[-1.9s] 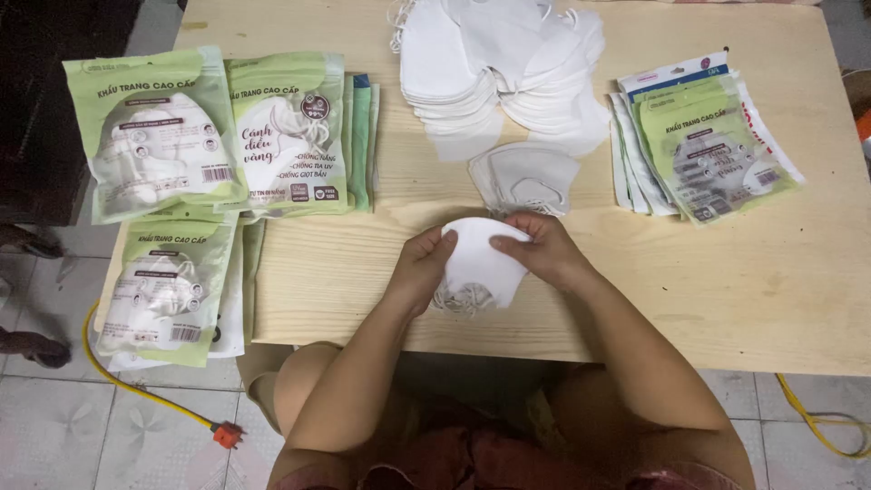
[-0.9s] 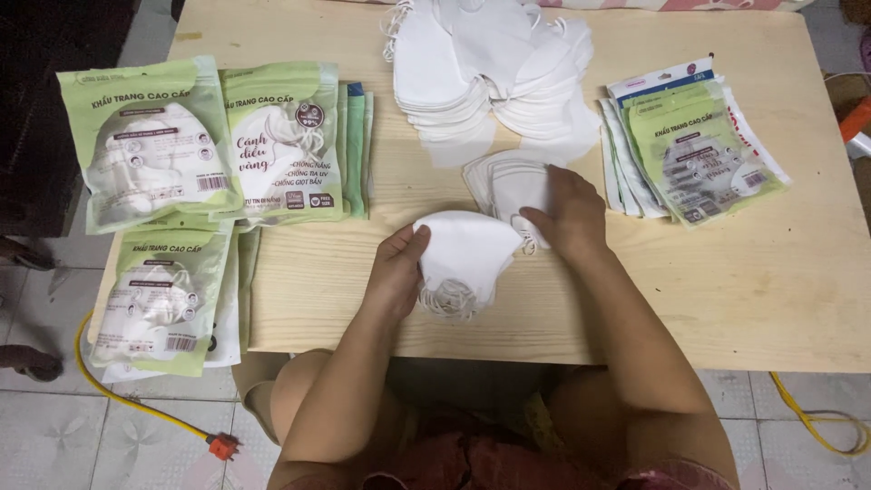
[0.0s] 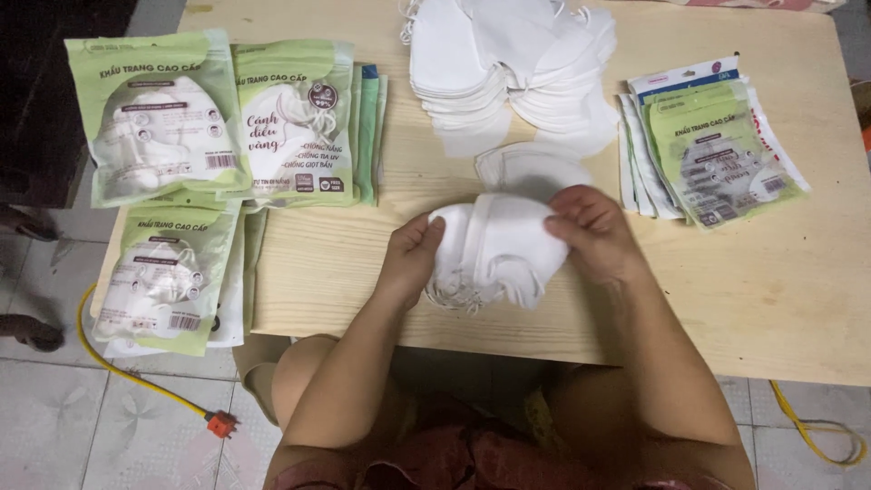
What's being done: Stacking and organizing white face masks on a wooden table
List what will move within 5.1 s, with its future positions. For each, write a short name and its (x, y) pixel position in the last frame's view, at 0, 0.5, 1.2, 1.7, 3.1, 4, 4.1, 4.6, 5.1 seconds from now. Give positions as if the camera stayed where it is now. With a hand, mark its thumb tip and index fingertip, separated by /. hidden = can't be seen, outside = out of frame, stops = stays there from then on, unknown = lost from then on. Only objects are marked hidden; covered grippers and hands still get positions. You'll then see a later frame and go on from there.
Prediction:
stack of white face masks: (455, 253) (470, 265) (478, 263) (475, 258) (463, 262) (464, 263) (460, 264) (468, 262) (466, 259)
white face mask: (519, 244) (486, 253) (490, 256) hidden hidden hidden hidden hidden hidden
white face mask: hidden hidden (547, 181) (537, 186) (491, 243) (492, 242) (500, 235) (491, 242) (519, 210)
left hand: (441, 219)/(455, 213) (450, 224)/(468, 224) (455, 228)/(469, 228) (454, 230)/(466, 226) (439, 216)/(455, 214) (445, 217)/(458, 214) (441, 216)/(454, 213) (446, 215)/(463, 216) (441, 217)/(455, 217)
right hand: (545, 224)/(554, 200) (509, 231)/(515, 220) (506, 233)/(509, 222) (541, 202)/(570, 162) (516, 221)/(527, 211) (524, 216)/(533, 205) (531, 209)/(541, 197) (518, 219)/(525, 208) (551, 193)/(558, 186)

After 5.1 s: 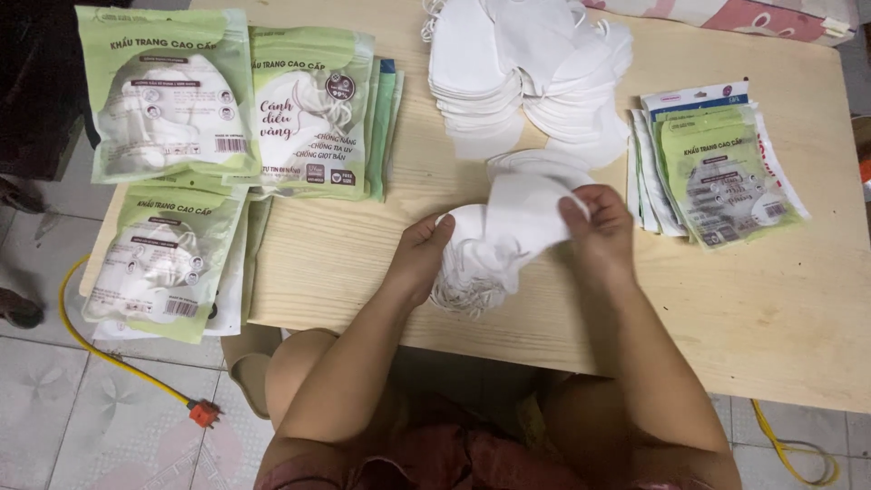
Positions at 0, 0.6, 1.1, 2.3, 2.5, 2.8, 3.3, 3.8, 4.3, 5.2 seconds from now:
white face mask: (531, 215) (489, 253) hidden hidden hidden hidden hidden hidden hidden hidden
white face mask: hidden (548, 187) (548, 187) (548, 187) (548, 187) (548, 186) (547, 191) (536, 212) (492, 246) hidden
white face mask: hidden hidden hidden hidden hidden hidden hidden hidden (542, 175) (564, 179)
left hand: (451, 217)/(465, 218) (464, 233)/(469, 221) (457, 235)/(471, 221) (465, 227)/(471, 223) (462, 228)/(471, 224) (464, 229)/(473, 224) (461, 223)/(471, 222) stops
right hand: (564, 200)/(571, 195) (527, 214)/(535, 205) (548, 207)/(588, 163) (547, 202)/(584, 164) (545, 202)/(586, 157) (546, 206)/(593, 155) (583, 178)/(579, 174) (566, 197)/(567, 194) (545, 190)/(547, 186) (600, 174)/(613, 169)

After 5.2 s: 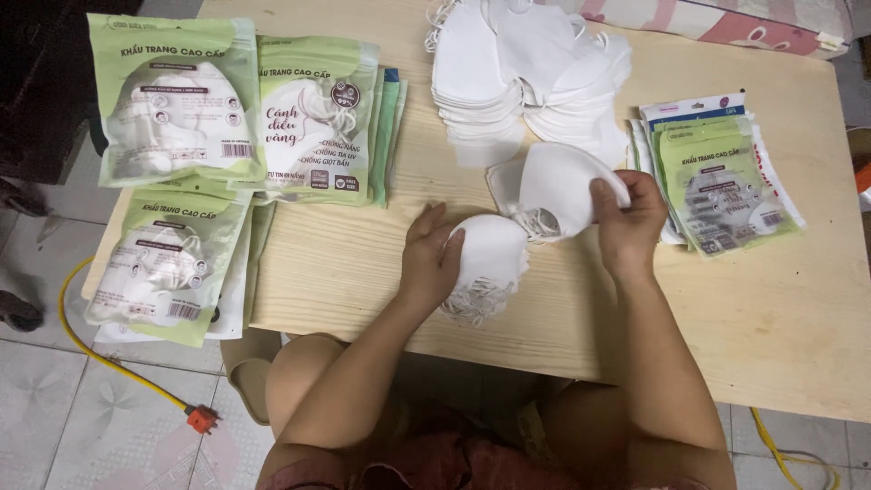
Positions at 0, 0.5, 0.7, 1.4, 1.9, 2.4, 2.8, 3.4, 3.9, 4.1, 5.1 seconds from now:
white face mask: (565, 188) (500, 244) (493, 249) (493, 251) hidden hidden hidden hidden hidden hidden hidden
white face mask: hidden (549, 192) (549, 192) (549, 192) (549, 192) (549, 192) (554, 198) (557, 196) (502, 254) (493, 256) (502, 256)
white face mask: hidden hidden hidden hidden hidden hidden hidden hidden (549, 191) (549, 191) (574, 171)
left hand: (460, 231)/(462, 225) (455, 224)/(473, 228) (457, 232)/(471, 234) (455, 238)/(469, 242) (460, 238)/(475, 241) (461, 239)/(476, 238) (462, 237)/(476, 237) (461, 238)/(475, 238) (457, 230)/(473, 236) (459, 235)/(471, 241) (472, 256)/(483, 247)
right hand: (601, 183)/(614, 179) (524, 224)/(531, 218) (521, 220)/(524, 214) (548, 214)/(579, 174) (549, 215)/(590, 172) (545, 219)/(597, 167) (597, 185)/(596, 180) (588, 198)/(585, 190) (532, 236)/(530, 235) (520, 239)/(517, 243) (600, 177)/(614, 171)

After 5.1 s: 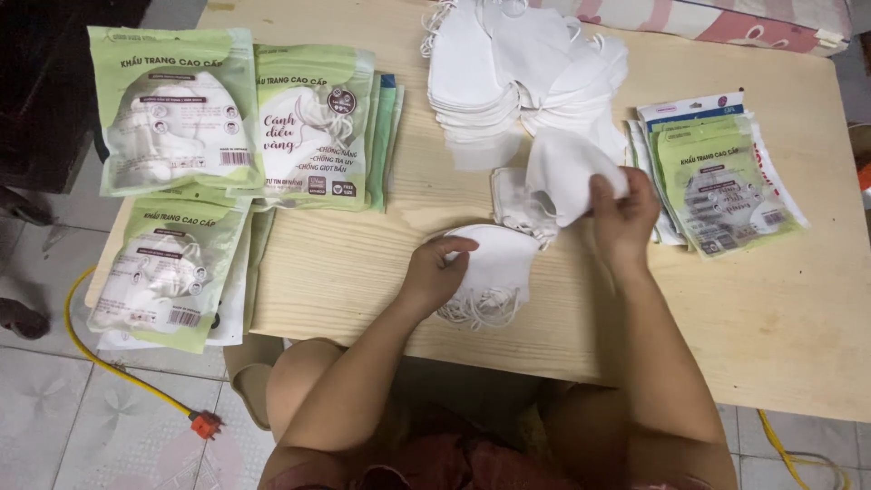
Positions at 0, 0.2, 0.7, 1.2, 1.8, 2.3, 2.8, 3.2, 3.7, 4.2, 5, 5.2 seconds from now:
white face mask: (569, 173) (535, 215) (492, 264) hidden hidden hidden hidden hidden hidden hidden hidden hidden
white face mask: hidden hidden (527, 197) (528, 199) (527, 223) (498, 251) (496, 252) hidden hidden hidden hidden hidden
white face mask: hidden hidden hidden hidden hidden (532, 192) (532, 192) (528, 195) (562, 196) (498, 254) (498, 255) hidden
left hand: (469, 259)/(480, 249) (462, 229)/(475, 240) (461, 242)/(469, 243) (463, 243)/(468, 233) (455, 232)/(467, 227) (459, 233)/(474, 232) (458, 238)/(472, 236) stops
right hand: (596, 178)/(609, 172) (557, 207)/(567, 198) (543, 198)/(562, 181) (545, 208)/(563, 178) (557, 216)/(567, 199) (519, 241)/(526, 232) (535, 210)/(573, 173) (541, 209)/(565, 176) (586, 186)/(596, 181) (520, 238)/(524, 235) (545, 207)/(567, 174) (557, 196)/(570, 179)

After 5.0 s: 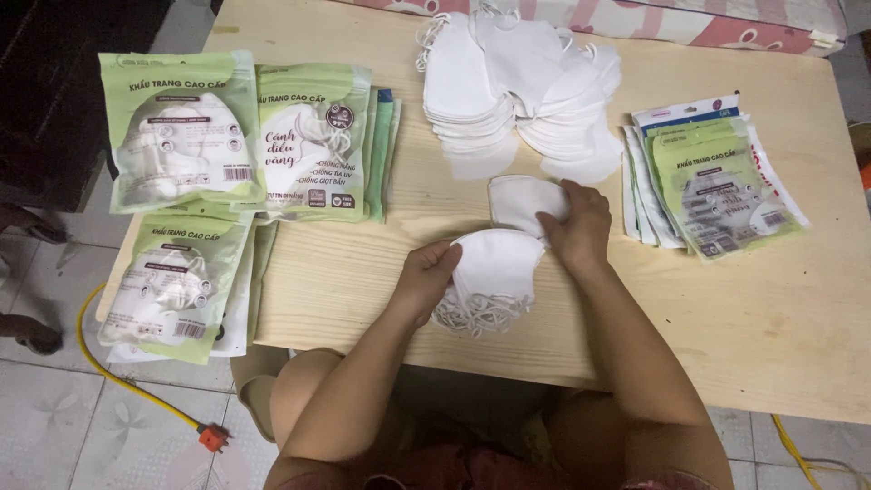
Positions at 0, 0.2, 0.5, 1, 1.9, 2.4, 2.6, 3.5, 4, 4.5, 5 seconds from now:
white face mask: (528, 201) (530, 203) (546, 200) (528, 235) (498, 267) hidden hidden hidden hidden hidden hidden
white face mask: hidden hidden hidden hidden (530, 202) (532, 206) (557, 188) (501, 262) (498, 267) (500, 272) hidden
left hand: (459, 250)/(472, 247) (460, 249)/(472, 247) (460, 249)/(473, 246) (457, 246)/(470, 249) (465, 262)/(467, 236) (467, 266)/(478, 252) (469, 267)/(479, 252) (458, 241)/(470, 262) (451, 228)/(469, 256) (471, 254)/(474, 249) (468, 260)/(471, 237)
right hand: (544, 215)/(565, 181) (555, 204)/(568, 187) (587, 191)/(593, 187) (558, 207)/(566, 199) (543, 219)/(568, 187) (569, 205)/(574, 201) (601, 186)/(609, 184) (533, 236)/(526, 227) (530, 232)/(522, 222) (529, 221)/(556, 188) (535, 222)/(547, 203)

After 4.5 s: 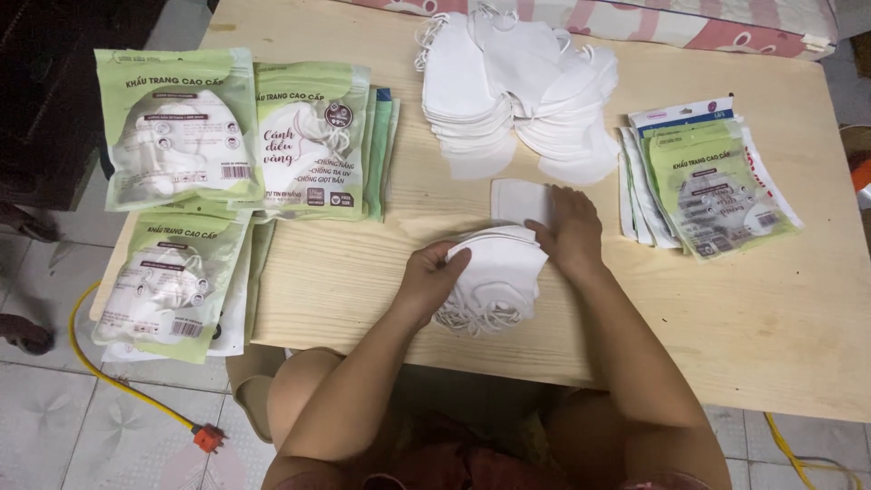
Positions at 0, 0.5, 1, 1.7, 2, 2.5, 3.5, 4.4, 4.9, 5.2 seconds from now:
stack of white face masks: (493, 278) (493, 277) (496, 278) (496, 277) (497, 277) (499, 288) (486, 286) (528, 177) (515, 187) (510, 192)
white face mask: (521, 201) (524, 202) (562, 188) (508, 266) (510, 267) (495, 251) (468, 232) (474, 257) (502, 272) (494, 272)
white face mask: hidden hidden (518, 202) (518, 202) (521, 203) (573, 173) (465, 222) hidden hidden hidden
left hand: (470, 254)/(472, 248) (466, 259)/(470, 237) (469, 263)/(474, 250) (468, 249)/(478, 252) (472, 254)/(473, 255) (464, 242)/(459, 249) (407, 219)/(411, 205) (429, 235)/(435, 217) (461, 254)/(468, 251) (457, 266)/(471, 259)
right hand: (528, 221)/(554, 188) (533, 222)/(545, 203) (585, 187)/(588, 187) (534, 219)/(547, 201) (535, 225)/(547, 203) (588, 186)/(598, 184) (504, 238)/(514, 199) (535, 191)/(560, 145) (510, 221)/(541, 153) (506, 222)/(520, 172)

